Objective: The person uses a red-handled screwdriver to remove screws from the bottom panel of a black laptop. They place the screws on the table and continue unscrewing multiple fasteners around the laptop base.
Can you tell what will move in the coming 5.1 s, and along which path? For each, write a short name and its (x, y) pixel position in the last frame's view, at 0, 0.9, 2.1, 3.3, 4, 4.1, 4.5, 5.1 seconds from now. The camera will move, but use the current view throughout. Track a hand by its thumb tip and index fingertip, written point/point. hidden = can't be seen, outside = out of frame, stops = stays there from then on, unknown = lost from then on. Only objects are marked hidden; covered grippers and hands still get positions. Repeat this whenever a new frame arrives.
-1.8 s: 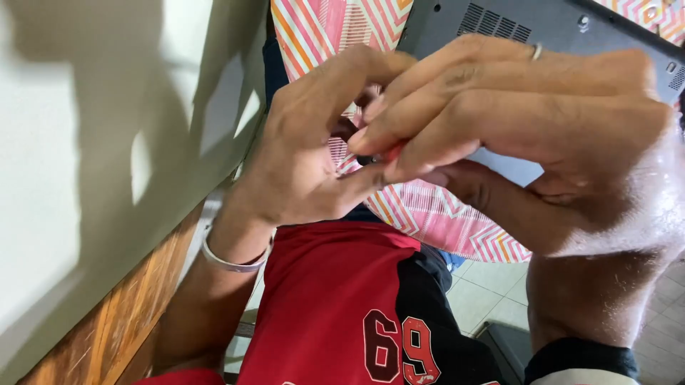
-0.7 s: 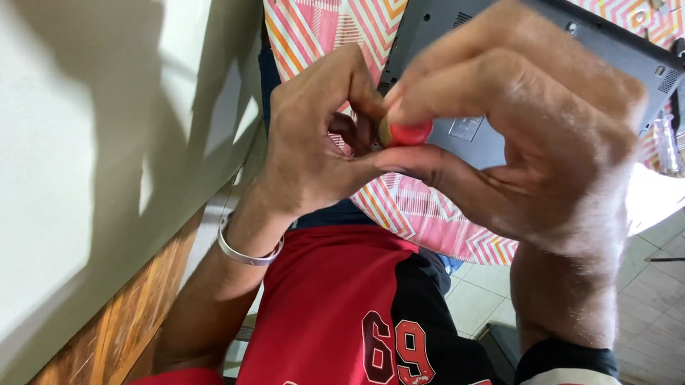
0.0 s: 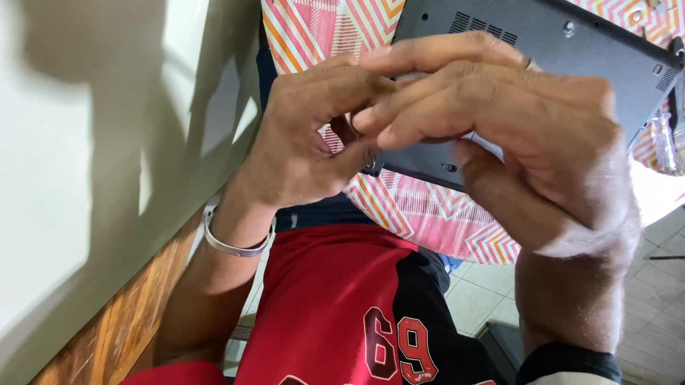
red-handled screwdriver: hidden (393, 150) (417, 142) (409, 152) (426, 138) (458, 148) (578, 185) (646, 206)
left hand: (386, 125)/(401, 111) (422, 167)/(370, 134) (419, 158)/(392, 134) (416, 164)/(395, 114) (417, 155)/(399, 109) (410, 147)/(399, 120) (416, 170)/(382, 129) (377, 168)/(355, 134)
right hand: (445, 135)/(387, 152) (381, 164)/(389, 124) (401, 170)/(400, 135) (379, 156)/(374, 129) (378, 173)/(390, 130) (384, 161)/(385, 149) (384, 167)/(376, 137) outside/(681, 164)

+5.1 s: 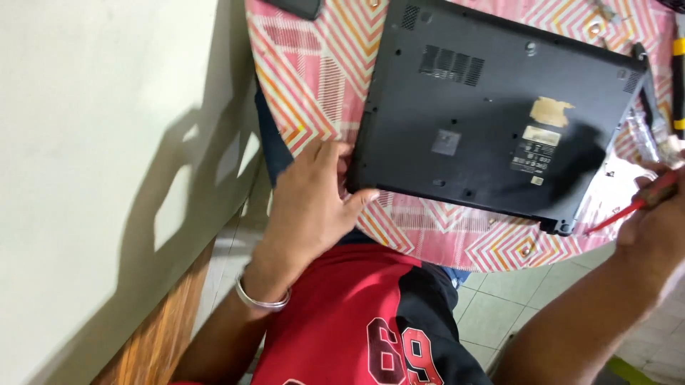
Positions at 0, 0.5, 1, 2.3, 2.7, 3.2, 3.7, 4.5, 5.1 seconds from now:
red-handled screwdriver: (642, 201) (578, 237) (574, 276) outside outside outside outside outside outside
left hand: (372, 185)/(349, 156) (378, 194)/(346, 155) (324, 202)/(298, 164) (619, 161)/(634, 158) (631, 153)/(640, 146) (624, 167)/(649, 154) (667, 175)/outside outside outside
right hand: (676, 163)/(668, 157) (602, 171)/(593, 166) (598, 228)/(584, 209) outside outside outside outside outside outside

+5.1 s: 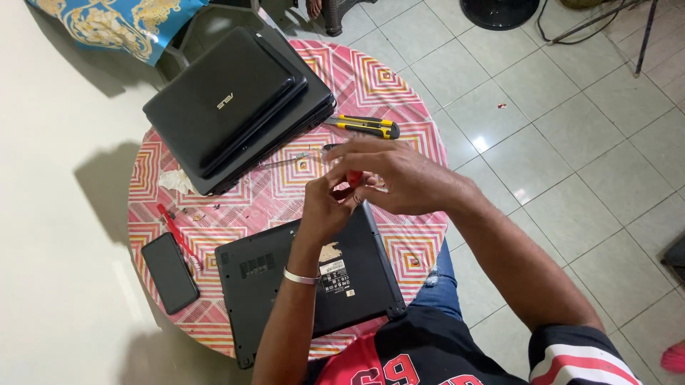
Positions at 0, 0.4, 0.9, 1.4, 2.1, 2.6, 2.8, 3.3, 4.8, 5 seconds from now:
right hand: (346, 189)/(335, 181) (347, 188)/(338, 175) (350, 181)/(343, 170) (344, 194)/(330, 187) (346, 187)/(333, 173) (353, 180)/(339, 178) (348, 185)/(335, 174) (348, 186)/(335, 170) (344, 184)/(341, 179) (346, 177)/(342, 165)

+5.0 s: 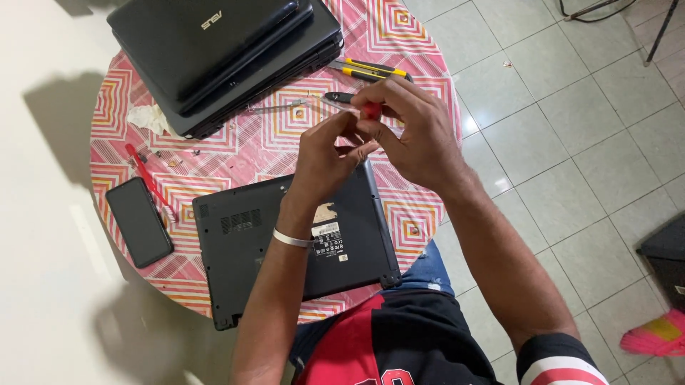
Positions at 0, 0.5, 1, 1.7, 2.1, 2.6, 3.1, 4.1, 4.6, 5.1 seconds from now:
red-handled screwdriver: (369, 114) (460, 174) (380, 202) (387, 202) (390, 202) (392, 202) (409, 212) (247, 127) (267, 133) (262, 148)
left hand: (376, 146)/(365, 133) (363, 156)/(363, 155) (365, 160)/(351, 166) (362, 161)/(352, 164) (358, 162)/(342, 158) (392, 137)/(378, 138) (285, 145)/(295, 146) (209, 222)/(195, 213) (221, 219)/(217, 210) (222, 219)/(221, 213)
right hand: (356, 120)/(353, 104) (474, 124)/(473, 116) (360, 219)/(370, 190) (357, 220)/(377, 182) (358, 219)/(378, 182) (358, 219)/(378, 183) (398, 208)/(389, 178) (243, 134)/(239, 98) (267, 142)/(263, 115) (264, 155)/(250, 148)

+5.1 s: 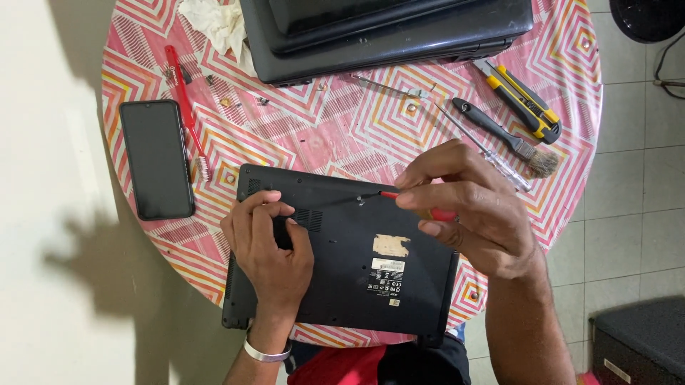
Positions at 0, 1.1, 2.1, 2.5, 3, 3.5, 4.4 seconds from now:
red-handled screwdriver: (428, 207) (415, 192) (411, 209) (409, 209) (410, 182) (404, 183) (414, 198)
left hand: (285, 219)/(289, 215) (408, 198)/(410, 178) (413, 194)/(410, 174) (412, 199)/(412, 181) (401, 183)/(398, 166) (403, 192)/(390, 169) (413, 197)/(407, 182)
right hand: (427, 219)/(408, 196) (394, 225)/(400, 191) (426, 224)/(432, 230) (416, 243)/(409, 232) (396, 222)/(387, 203) (394, 234)/(403, 195) (421, 229)/(391, 215)

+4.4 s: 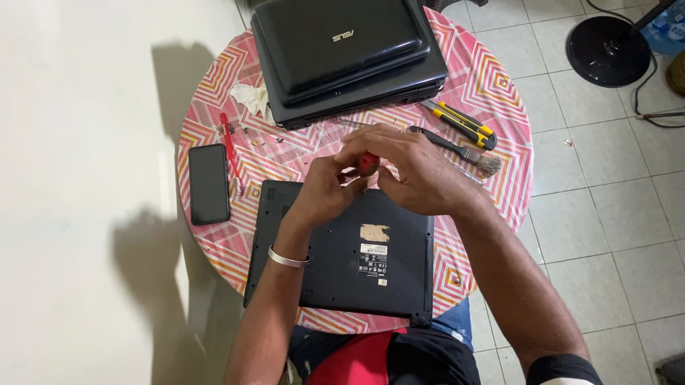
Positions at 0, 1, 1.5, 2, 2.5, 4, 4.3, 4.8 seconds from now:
red-handled screwdriver: (366, 166) (368, 167) (366, 164) (362, 149) (369, 149) (374, 155) (364, 142) (365, 144)
left hand: (375, 178)/(370, 168) (373, 185)/(376, 168) (374, 179)/(372, 173) (374, 174)/(360, 172) (373, 173)/(365, 165) (378, 176)/(364, 167) (375, 170)/(355, 169) (374, 170)/(361, 167)
right hand: (362, 171)/(338, 156) (354, 154)/(352, 154) (357, 155)/(362, 143) (352, 146)/(354, 129) (363, 137)/(350, 126) (374, 145)/(363, 138) (353, 142)/(359, 122) (363, 131)/(356, 122)

